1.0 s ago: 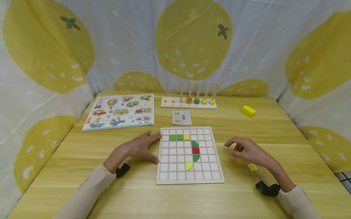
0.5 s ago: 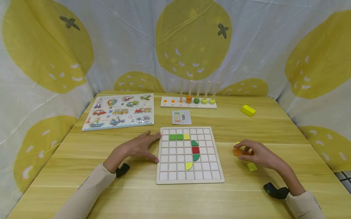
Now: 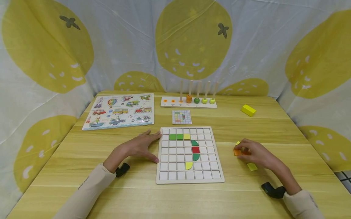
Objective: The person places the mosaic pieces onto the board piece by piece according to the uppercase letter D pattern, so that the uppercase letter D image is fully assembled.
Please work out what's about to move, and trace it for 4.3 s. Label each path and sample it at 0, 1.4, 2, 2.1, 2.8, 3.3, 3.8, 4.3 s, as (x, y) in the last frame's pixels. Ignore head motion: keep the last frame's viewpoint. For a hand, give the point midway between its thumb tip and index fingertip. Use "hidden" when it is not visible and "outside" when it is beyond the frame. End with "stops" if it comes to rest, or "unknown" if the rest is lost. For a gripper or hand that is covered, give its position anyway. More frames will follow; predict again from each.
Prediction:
orange square mosaic tile: (238, 152) (229, 148) (221, 144) (218, 144) (196, 148) (189, 153) (184, 159) (183, 161)
right hand: (233, 154) (224, 150) (216, 146) (214, 146) (191, 150) (184, 156) (180, 162) (179, 163)

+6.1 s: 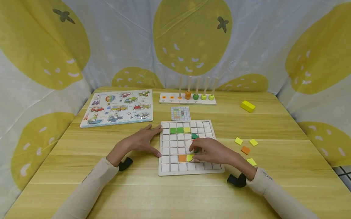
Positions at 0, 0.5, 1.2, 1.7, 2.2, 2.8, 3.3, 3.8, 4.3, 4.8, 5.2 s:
orange square mosaic tile: (246, 150) (246, 150) (246, 150) (246, 150) (246, 150) (237, 147) (217, 145) (198, 148) (183, 152) (176, 155) (174, 157)
right hand: (188, 157) (214, 147) (240, 146) (243, 153) (245, 153) (236, 150) (216, 147) (196, 150) (182, 154) (175, 157) (172, 158)

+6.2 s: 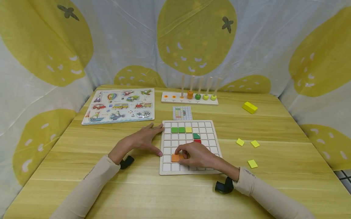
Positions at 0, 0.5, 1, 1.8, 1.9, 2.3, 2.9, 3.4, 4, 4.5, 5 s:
yellow square mosaic tile: (240, 142) (240, 142) (240, 142) (240, 142) (240, 142) (240, 142) (240, 142) (240, 142) (240, 142) (238, 141) (230, 138)
right hand: (173, 159) (173, 159) (188, 154) (217, 140) (219, 139) (231, 137) (237, 140) (238, 143) (237, 144) (236, 142) (228, 139)

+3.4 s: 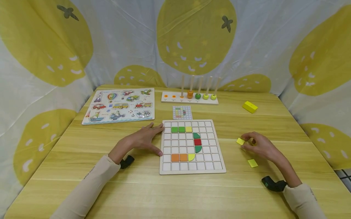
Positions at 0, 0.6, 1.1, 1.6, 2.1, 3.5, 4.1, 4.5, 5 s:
yellow square mosaic tile: (240, 141) (240, 141) (238, 140) (229, 138) (215, 134) (191, 141) (187, 143) (183, 145) (181, 147)
right hand: (238, 143) (237, 143) (236, 142) (228, 139) (213, 136) (189, 143) (184, 145) (180, 146) (177, 148)

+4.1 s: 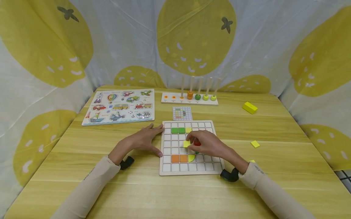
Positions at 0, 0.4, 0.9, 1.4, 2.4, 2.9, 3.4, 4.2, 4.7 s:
yellow square mosaic tile: (187, 144) (183, 146) (181, 148) (179, 149) (175, 150) stops
right hand: (184, 146) (180, 147) (177, 149) (176, 151) (172, 151) (171, 152) (179, 145) (235, 135) (248, 137)

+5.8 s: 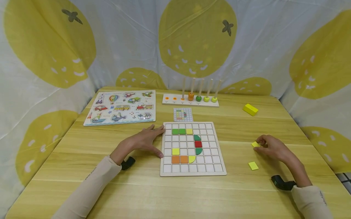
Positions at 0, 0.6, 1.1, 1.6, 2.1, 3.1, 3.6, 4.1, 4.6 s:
yellow square mosaic tile: (256, 145) (252, 143) (244, 141) (231, 139) (216, 139) (195, 140) (190, 141) (184, 141) (179, 143)
right hand: (252, 147) (249, 146) (242, 143) (229, 141) (214, 141) (193, 142) (187, 143) (181, 143) (175, 144)

